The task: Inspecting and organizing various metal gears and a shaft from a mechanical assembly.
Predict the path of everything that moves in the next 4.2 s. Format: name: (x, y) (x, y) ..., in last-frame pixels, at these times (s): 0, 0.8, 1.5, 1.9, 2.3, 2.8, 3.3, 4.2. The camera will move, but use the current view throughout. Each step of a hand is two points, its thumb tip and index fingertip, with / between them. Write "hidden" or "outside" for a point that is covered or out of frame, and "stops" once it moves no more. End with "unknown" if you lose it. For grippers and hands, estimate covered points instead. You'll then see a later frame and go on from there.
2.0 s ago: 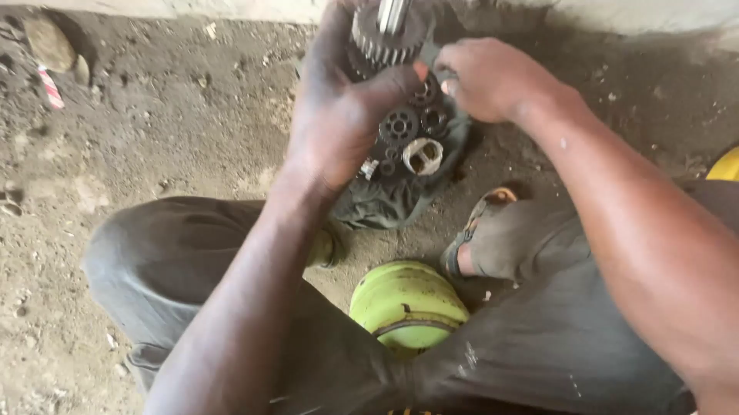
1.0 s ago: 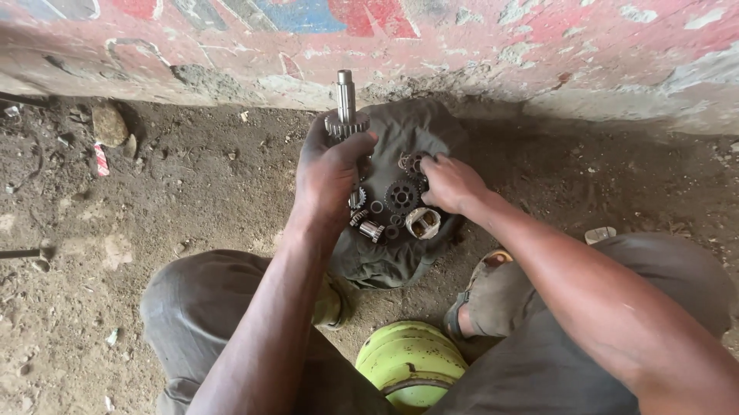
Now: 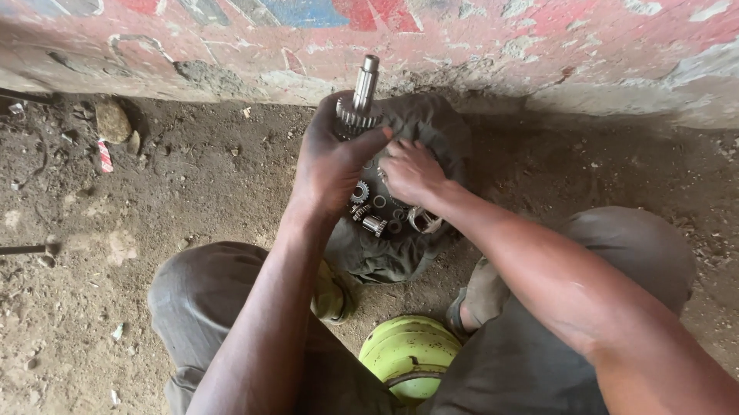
splined steel shaft with gear: (359, 115) (371, 127) (378, 122) (392, 127) (395, 129) (394, 128) (400, 132) (398, 138)
small thick steel gear: (429, 194) (429, 194) (429, 194) (433, 181) (435, 170) (431, 160) (449, 79) (418, 111)
left hand: (390, 136)/(365, 100) (398, 147)/(383, 118) (407, 137)/(387, 108) (417, 145)/(398, 115) (421, 146)/(396, 114) (420, 143)/(396, 111) (429, 142)/(407, 121) (426, 153)/(395, 115)
right hand: (383, 181)/(387, 173) (411, 197)/(404, 172) (428, 185)/(431, 161) (425, 183)/(427, 161) (434, 176)/(433, 164) (431, 158)/(432, 155) (442, 93)/(439, 71) (416, 129)/(397, 100)

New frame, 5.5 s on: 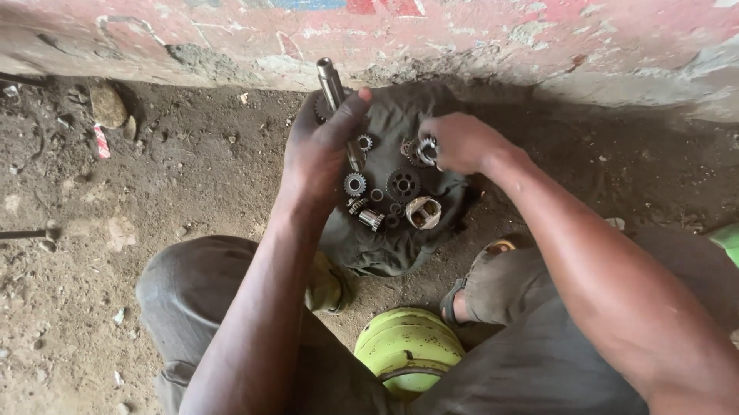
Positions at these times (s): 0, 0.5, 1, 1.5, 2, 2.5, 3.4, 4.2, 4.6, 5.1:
splined steel shaft with gear: (338, 110) (320, 108) (334, 116) (341, 118) (345, 118) (354, 121) (336, 113) stops
small thick steel gear: (428, 150) (428, 149) (428, 149) (428, 149) (428, 149) (428, 149) (421, 144) (396, 163) (397, 149) (417, 146)
large flat gear with holes: (403, 184) (403, 184) (403, 184) (396, 180) (400, 155) (358, 165) stops
left hand: (367, 93)/(345, 95) (339, 103)/(330, 118) (352, 111)/(342, 125) (358, 113)/(350, 124) (359, 97)/(355, 100) (360, 105)/(368, 115) (362, 101)/(348, 117) stops
right hand: (456, 158)/(417, 141) (428, 129)/(414, 128) (428, 117)/(422, 117) (403, 192)/(402, 174) (404, 166)/(409, 150) (409, 132)/(404, 141) (427, 155)/(415, 145) (411, 152)/(397, 156) (400, 162)/(396, 151) (424, 159)/(419, 137)

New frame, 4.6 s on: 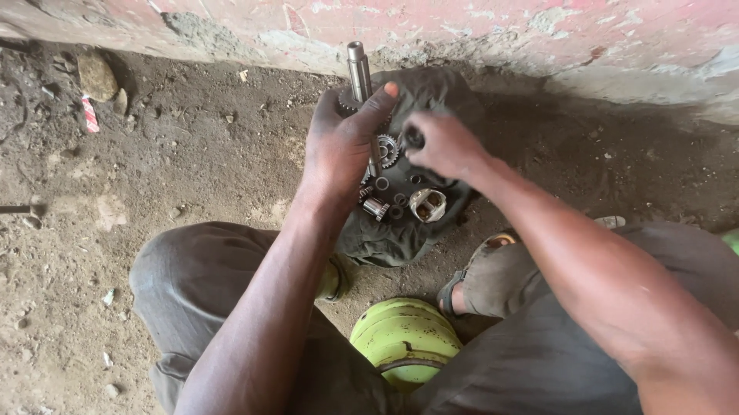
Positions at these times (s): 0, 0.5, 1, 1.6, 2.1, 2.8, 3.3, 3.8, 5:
splined steel shaft with gear: (363, 97) (360, 98) (361, 99) (361, 98) (358, 98) (372, 103) (365, 100) (371, 106) (404, 163)
small thick steel gear: (413, 138) (433, 136) (432, 138) (432, 137) (437, 136) (437, 136) (437, 136) (437, 136) hidden
large flat gear with holes: (385, 151) (385, 151) (385, 151) (385, 151) (383, 152) (415, 164) (429, 169) (446, 182) (446, 182)
left hand: (392, 85)/(375, 98) (391, 84)/(371, 100) (390, 86)/(373, 98) (391, 82)/(371, 99) (389, 86)/(371, 99) (407, 85)/(377, 96) (393, 86)/(380, 104) (394, 95)/(379, 106) (424, 159)/(401, 174)
right hand: (411, 152)/(408, 140) (435, 150)/(431, 127) (441, 147)/(428, 126) (432, 148)/(436, 125) (389, 159)/(395, 158) (389, 165)/(392, 155) (442, 174)/(444, 170) (452, 133)/(452, 128) (444, 163)/(442, 132)

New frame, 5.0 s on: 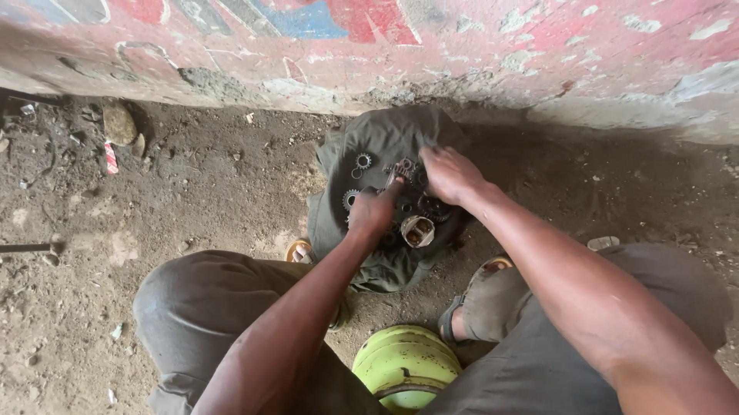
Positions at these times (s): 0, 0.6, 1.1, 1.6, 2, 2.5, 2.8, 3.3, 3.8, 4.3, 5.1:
small thick steel gear: hidden hidden hidden (442, 171) (417, 151) (418, 133) (419, 134) (419, 129) (413, 124) stops
medium steel gear with holes: (418, 176) (420, 169) (421, 160) (401, 173) (393, 151) (400, 128) (398, 135) (398, 130) (402, 127) (405, 126) (394, 115)
left hand: (407, 186)/(389, 200) (397, 197)/(376, 188) (426, 172)/(398, 176) (394, 152)/(402, 137) (353, 118)/(407, 124) (397, 135)/(406, 96) (395, 132)/(405, 100) (404, 140)/(397, 100) (427, 160)/(395, 92) (425, 155)/(389, 92) (405, 134)/(381, 92)
right hand: (429, 189)/(426, 160) (435, 205)/(426, 185) (421, 168)/(421, 162) (432, 164)/(436, 143) (402, 162)/(408, 134) (416, 154)/(417, 113) (417, 154)/(412, 113) (418, 149)/(413, 106) (420, 139)/(416, 100) (423, 133)/(414, 104) (425, 132)/(418, 99)

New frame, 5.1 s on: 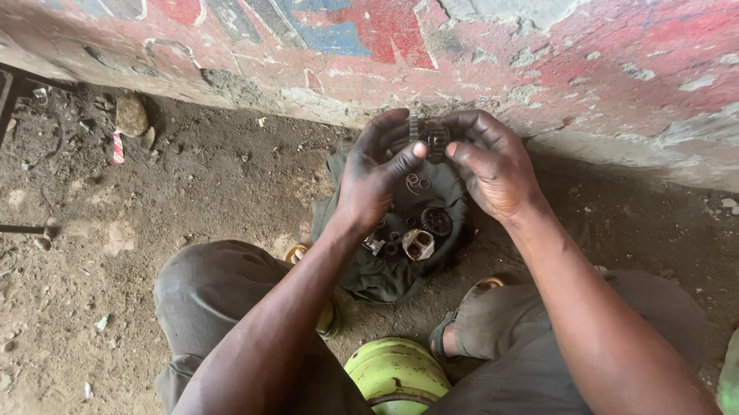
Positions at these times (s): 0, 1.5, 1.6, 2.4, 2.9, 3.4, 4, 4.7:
small thick steel gear: (436, 141) (427, 148) (429, 148) (423, 148) (429, 154) (431, 150) (420, 150) (426, 143)
medium steel gear with holes: (415, 133) (415, 142) (415, 142) (411, 149) (415, 147) (415, 144) (406, 149) (406, 156)
left hand: (428, 150)/(405, 110) (420, 147)/(417, 133) (418, 147)/(414, 133) (400, 132)/(409, 130) (421, 145)/(416, 129) (414, 144)/(413, 134) (392, 132)/(390, 144) (401, 142)/(405, 136)
right hand: (444, 150)/(439, 120) (430, 166)/(429, 134) (434, 165)/(430, 130) (432, 160)/(431, 127) (434, 162)/(428, 130) (432, 164)/(434, 130) (430, 163)/(422, 150) (420, 158)/(416, 151)

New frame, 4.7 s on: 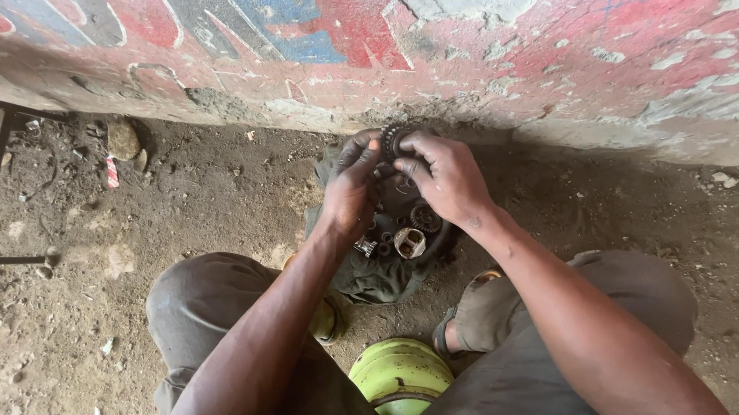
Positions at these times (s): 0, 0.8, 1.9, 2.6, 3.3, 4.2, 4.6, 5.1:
small thick steel gear: (400, 142) (414, 123) (407, 147) (422, 145) (412, 158) (416, 175) (413, 183) (426, 175)
medium steel gear with holes: (382, 156) (388, 134) (388, 137) (367, 160) (382, 167) (386, 190) (384, 188) hidden
left hand: (375, 142)/(380, 136) (389, 143)/(386, 122) (381, 144)/(385, 122) (372, 142)/(368, 144) (404, 182)/(394, 150) (393, 207)/(386, 184) (395, 201)/(395, 181) (372, 221)/(362, 202)
right hand: (395, 157)/(391, 150) (420, 131)/(418, 135) (404, 149)/(399, 149) (416, 146)/(412, 139) (396, 163)/(399, 154) (418, 187)/(412, 172) (411, 185)/(405, 181) (415, 203)/(416, 200)

